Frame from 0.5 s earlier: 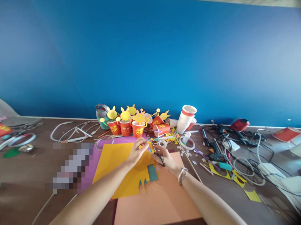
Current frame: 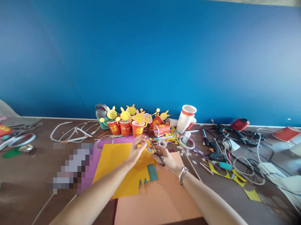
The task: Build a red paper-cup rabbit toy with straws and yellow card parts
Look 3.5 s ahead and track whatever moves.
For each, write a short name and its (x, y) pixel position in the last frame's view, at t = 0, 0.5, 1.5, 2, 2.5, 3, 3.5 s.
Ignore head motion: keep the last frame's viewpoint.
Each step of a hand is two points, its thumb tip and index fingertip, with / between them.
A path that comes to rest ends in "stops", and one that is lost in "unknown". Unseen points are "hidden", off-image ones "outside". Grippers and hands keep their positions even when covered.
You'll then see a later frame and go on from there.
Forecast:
black-handled scissors: (157, 154) (165, 146) (165, 148) (156, 149) (186, 132) (166, 145) (163, 148)
large yellow card sheet: (120, 167) (120, 167) (120, 167) (124, 165) (134, 133) (119, 123) (132, 122)
left hand: (147, 142)/(146, 145) (151, 145)/(150, 149) (144, 147)/(148, 143) (140, 139)/(142, 136) (164, 159)/(164, 151) (135, 136)/(138, 138) (140, 139)/(144, 141)
right hand: (150, 157)/(150, 149) (159, 144)/(159, 144) (165, 149)/(164, 150) (154, 153)/(151, 146) (175, 133)/(177, 129) (159, 146)/(158, 141) (155, 153)/(154, 151)

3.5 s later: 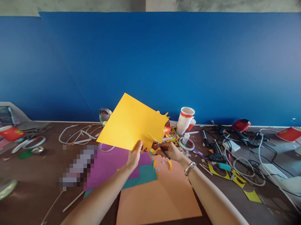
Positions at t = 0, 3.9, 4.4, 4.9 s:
black-handled scissors: (162, 149) hidden (164, 148) (176, 144)
large yellow card sheet: (133, 125) (144, 141) (139, 130) hidden
left hand: (141, 141)/(144, 143) (151, 164)/(150, 159) (141, 152)/(143, 147) unknown

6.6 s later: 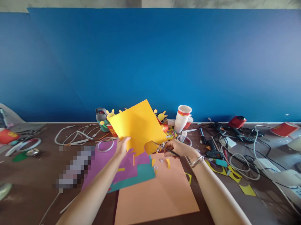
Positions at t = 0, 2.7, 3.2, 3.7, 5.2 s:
black-handled scissors: (167, 149) (161, 147) (166, 141) (171, 142) (154, 153)
large yellow card sheet: (137, 128) (94, 157) (106, 175) (104, 169) (104, 169)
round yellow card piece: hidden (150, 153) (150, 153) (150, 153) (144, 139)
left hand: (129, 137)/(124, 136) (90, 168)/(88, 165) (100, 186)/(92, 189) unknown
right hand: (164, 156)/(166, 154) (164, 149)/(159, 144) (170, 144)/(165, 139) (175, 144)/(171, 140) (145, 153)/(149, 153)

